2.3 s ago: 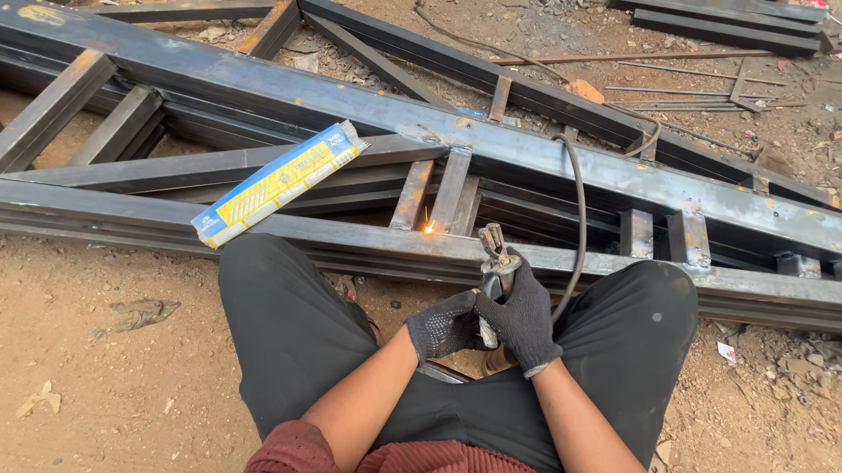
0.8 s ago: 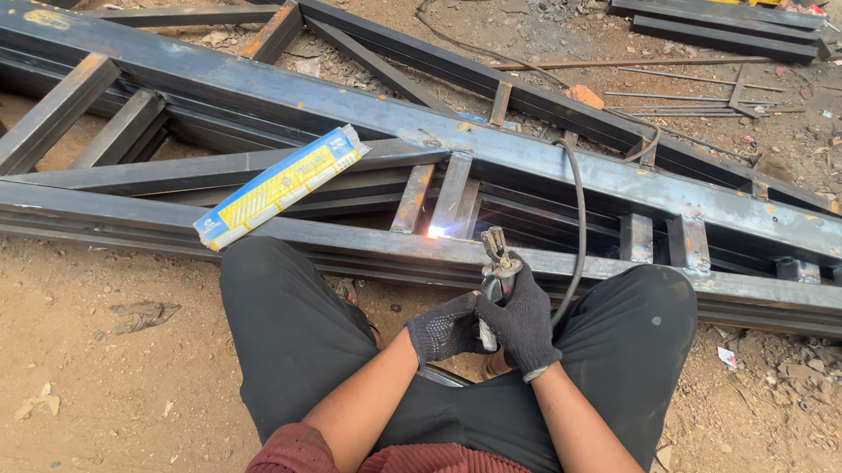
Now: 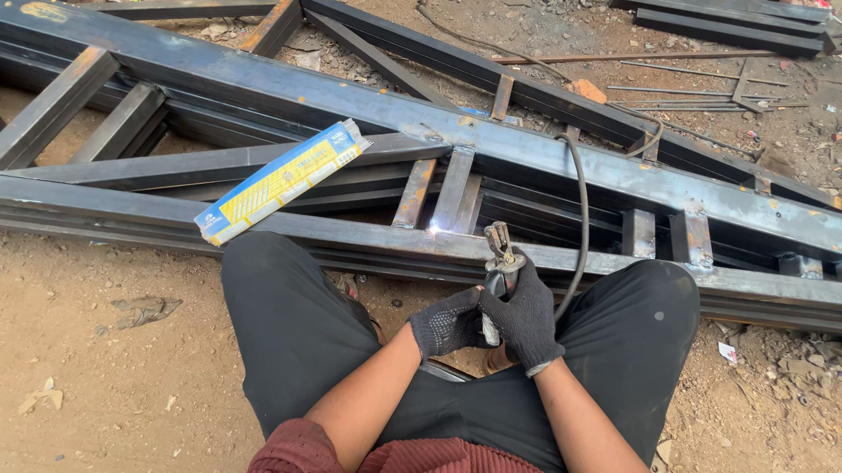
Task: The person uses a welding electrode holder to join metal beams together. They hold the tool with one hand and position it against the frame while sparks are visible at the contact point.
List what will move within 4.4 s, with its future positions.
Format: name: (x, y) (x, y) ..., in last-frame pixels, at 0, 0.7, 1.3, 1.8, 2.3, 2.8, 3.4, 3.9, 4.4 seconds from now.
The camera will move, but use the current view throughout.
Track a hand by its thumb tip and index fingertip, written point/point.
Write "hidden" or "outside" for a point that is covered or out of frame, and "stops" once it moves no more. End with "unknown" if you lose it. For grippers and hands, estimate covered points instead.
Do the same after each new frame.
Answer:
left hand: (481, 285)/(510, 289) (480, 284)/(511, 284) (483, 282)/(511, 286) (482, 282)/(510, 286) (484, 279)/(510, 288) (496, 303)/(512, 294) (482, 279)/(510, 287) stops

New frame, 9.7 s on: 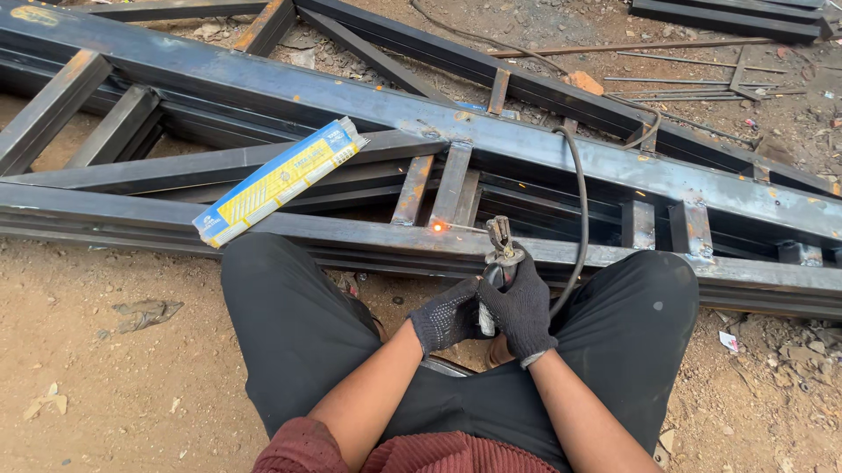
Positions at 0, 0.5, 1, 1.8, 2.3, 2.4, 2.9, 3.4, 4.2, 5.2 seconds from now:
right hand: (475, 281)/(510, 247) (472, 281)/(505, 250) (474, 280)/(509, 244) (474, 280)/(502, 254) (473, 279)/(503, 253) (473, 279)/(502, 255) (477, 274)/(503, 255) (468, 293)/(498, 242) (479, 267)/(496, 238) (467, 285)/(497, 256)

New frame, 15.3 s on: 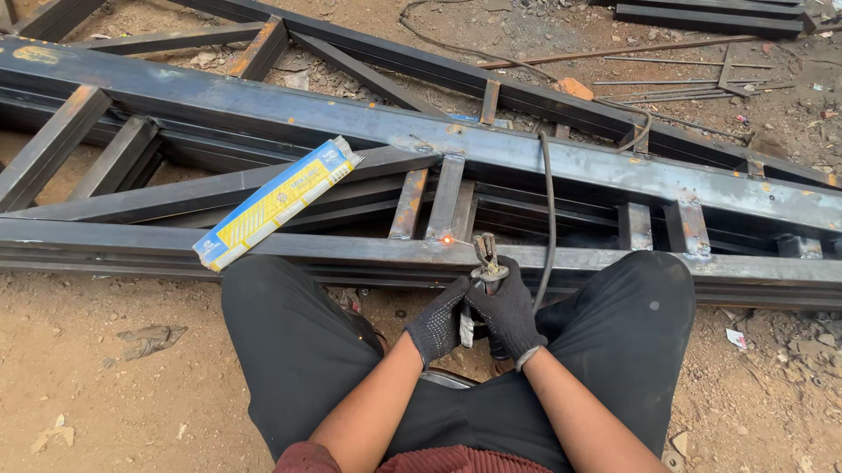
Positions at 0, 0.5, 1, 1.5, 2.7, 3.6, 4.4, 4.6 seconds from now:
welding electrode holder with rod: (489, 279) (488, 278) (494, 279) (487, 278) (518, 269) (484, 278) stops
left hand: (469, 268)/(496, 277) (468, 270)/(493, 276) (471, 267)/(493, 273) (469, 268)/(493, 275) (505, 324)/(510, 282) (508, 328)/(504, 293) (505, 323)/(505, 297) (503, 320)/(503, 301)
right hand: (460, 282)/(489, 255) (457, 282)/(488, 255) (463, 281)/(498, 251) (458, 284)/(486, 256) (486, 270)/(513, 246) (455, 295)/(487, 258) stops

